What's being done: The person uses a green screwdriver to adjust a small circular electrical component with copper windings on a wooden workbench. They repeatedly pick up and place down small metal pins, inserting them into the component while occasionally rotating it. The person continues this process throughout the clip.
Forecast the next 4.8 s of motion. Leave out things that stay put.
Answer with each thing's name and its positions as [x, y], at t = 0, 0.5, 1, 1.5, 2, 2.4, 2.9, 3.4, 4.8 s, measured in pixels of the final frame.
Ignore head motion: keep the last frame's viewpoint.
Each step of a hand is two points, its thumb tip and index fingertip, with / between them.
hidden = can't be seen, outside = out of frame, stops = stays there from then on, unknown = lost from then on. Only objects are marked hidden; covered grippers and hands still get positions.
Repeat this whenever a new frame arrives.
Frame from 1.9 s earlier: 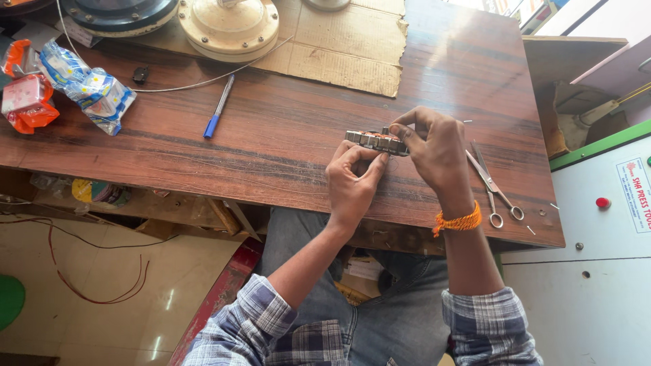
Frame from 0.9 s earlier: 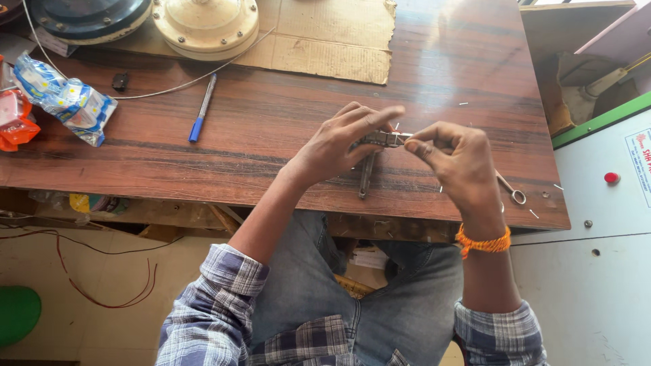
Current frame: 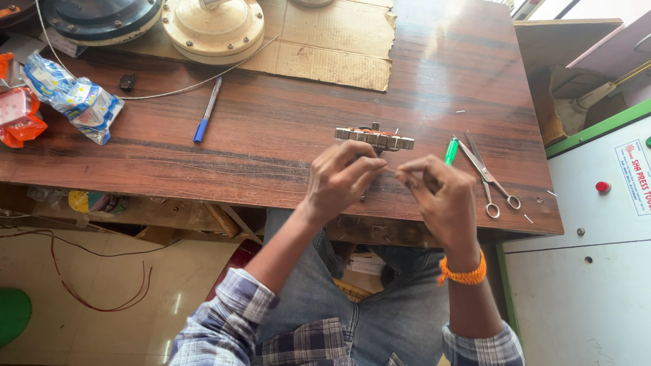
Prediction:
left hand: [384, 170]/[381, 163] [379, 152]/[377, 152] [387, 157]/[400, 105] [381, 158]/[389, 114] [380, 156]/[389, 116] [378, 167]/[390, 159] [378, 164]/[374, 160] [372, 153]/[368, 154] [373, 167]/[392, 156]
right hand: [400, 171]/[402, 166] [384, 120]/[387, 118] [414, 135]/[417, 133] [391, 161]/[389, 156] [392, 171]/[392, 170] [382, 174]/[380, 167] [389, 147]/[393, 144] [391, 119]/[394, 117] [378, 177]/[377, 172]

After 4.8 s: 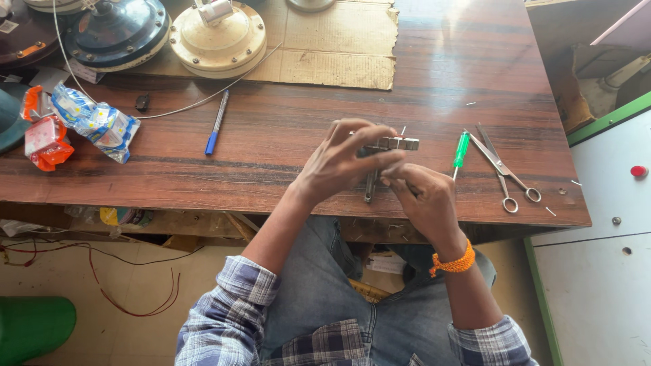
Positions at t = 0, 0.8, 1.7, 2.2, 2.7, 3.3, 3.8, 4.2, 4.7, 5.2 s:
round metal stator with copper windings and shaft: [387, 143] [376, 139] [384, 143] [386, 141] [372, 138] [381, 138] [385, 142] [384, 142] [380, 140] [374, 138]
left hand: [381, 167]/[399, 155] [381, 153]/[382, 153] [384, 157]/[396, 101] [383, 166]/[405, 149] [389, 165]/[386, 161] [383, 154]/[381, 150] [389, 158]/[398, 97] [387, 158]/[397, 102] [389, 167]/[388, 163] [381, 150]/[382, 151]
right hand: [387, 177]/[385, 172] [392, 117]/[396, 114] [406, 158]/[409, 154] [391, 173]/[392, 168] [395, 149]/[400, 144] [404, 116]/[407, 113] [421, 135]/[426, 134] [395, 166]/[393, 159] [403, 180]/[405, 174] [392, 118]/[394, 115]

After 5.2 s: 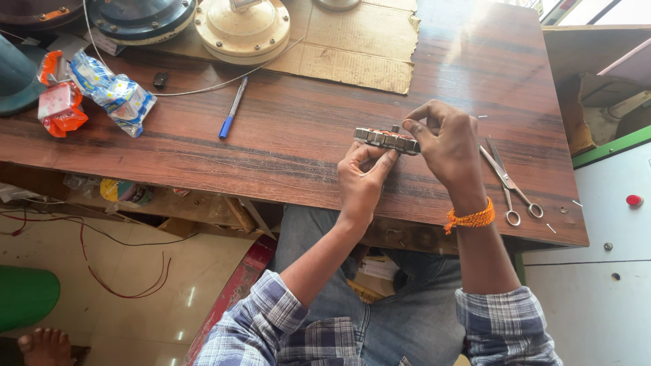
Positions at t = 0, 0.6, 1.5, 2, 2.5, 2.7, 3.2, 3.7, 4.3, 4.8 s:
round metal stator with copper windings and shaft: [388, 140] [402, 145] [400, 146] [385, 140] [402, 146] [399, 146] [397, 145] [393, 142] [390, 141] [401, 145]
left hand: [393, 153]/[394, 154] [407, 161]/[424, 103] [395, 177]/[404, 165] [394, 159]/[393, 159] [402, 162]/[402, 133] [404, 160]/[421, 100] [401, 160]/[418, 112] [395, 171]/[393, 166] [394, 153]/[394, 154] [404, 159]/[422, 103]
right hand: [408, 122]/[409, 119] [431, 132]/[434, 127] [399, 188]/[398, 183] [404, 127]/[405, 124] [418, 129]/[422, 126] [426, 134]/[428, 134] [404, 165]/[405, 161] [410, 191]/[413, 190] [410, 119]/[414, 119] [435, 137]/[439, 133]

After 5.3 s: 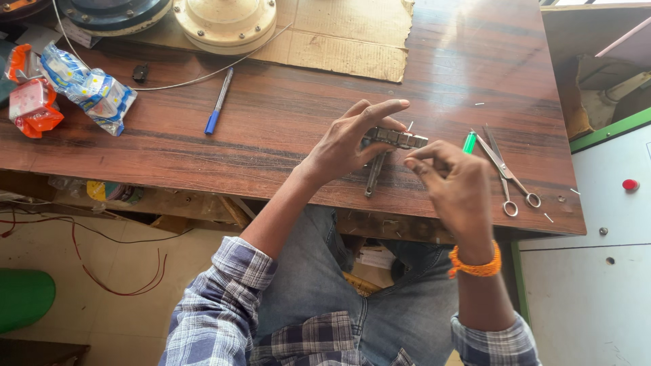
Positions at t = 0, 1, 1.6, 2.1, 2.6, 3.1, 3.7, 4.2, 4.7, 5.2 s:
left hand: [395, 153]/[405, 98] [390, 146]/[390, 150] [397, 153]/[416, 108] [392, 151]/[407, 105] [383, 168]/[388, 161] [384, 151]/[384, 154] [392, 157]/[393, 135] [394, 153]/[408, 101] [391, 150]/[403, 111] [384, 169]/[390, 163]
right hand: [411, 160]/[411, 156] [398, 114]/[398, 112] [424, 124]/[427, 124] [396, 161]/[396, 156] [394, 197]/[396, 192] [399, 115]/[401, 115] [423, 120]/[427, 120] [417, 155]/[419, 152] [398, 161]/[399, 156] [397, 182]/[400, 177]

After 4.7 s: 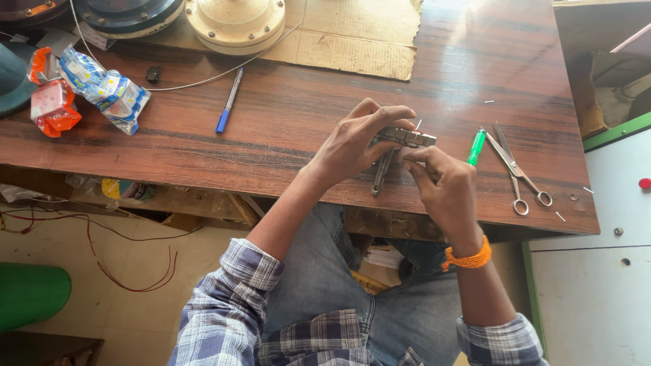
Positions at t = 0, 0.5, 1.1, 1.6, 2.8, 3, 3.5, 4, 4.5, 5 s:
left hand: [401, 148]/[412, 109] [393, 168]/[399, 161] [395, 144]/[396, 146] [387, 147]/[385, 132] [397, 166]/[403, 158] [400, 158]/[396, 153] [397, 143]/[398, 140] [411, 153]/[431, 98] [405, 150]/[415, 103] [402, 152]/[425, 130]
right hand: [408, 159]/[408, 154] [406, 180]/[410, 175] [413, 106]/[416, 103] [424, 114]/[428, 113] [399, 180]/[403, 175] [419, 159]/[422, 156] [414, 109]/[417, 105] [434, 126]/[437, 125] [418, 152]/[419, 148] [410, 164]/[405, 159]

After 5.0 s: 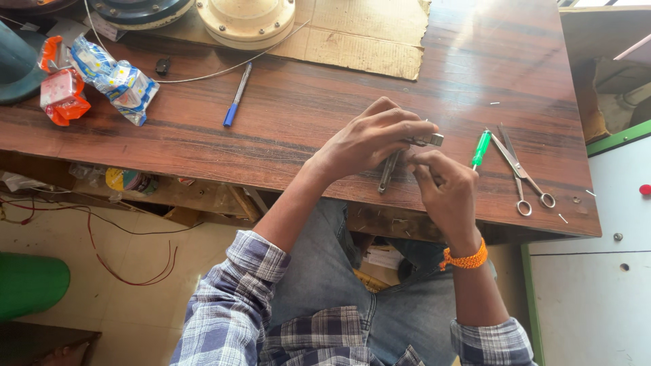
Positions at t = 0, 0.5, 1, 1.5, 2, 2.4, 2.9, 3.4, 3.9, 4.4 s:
round metal stator with copper windings and shaft: [412, 137] [396, 129] [399, 129] [415, 138] [407, 136] [406, 136] [406, 136] [406, 136] [407, 133] [393, 130]
left hand: [408, 150]/[433, 129] [409, 161]/[404, 154] [398, 143]/[397, 144] [415, 158]/[418, 118] [407, 151]/[424, 93] [406, 151]/[423, 103] [406, 146]/[421, 102] [405, 147]/[421, 103] [404, 163]/[407, 154] [399, 145]/[397, 148]
right hand: [416, 163]/[411, 157] [421, 147]/[425, 142] [417, 108]/[419, 106] [442, 123]/[444, 120] [439, 155]/[441, 154] [439, 147]/[441, 143] [416, 164]/[413, 156] [416, 165]/[414, 159] [402, 168]/[403, 161] [417, 125]/[418, 119]

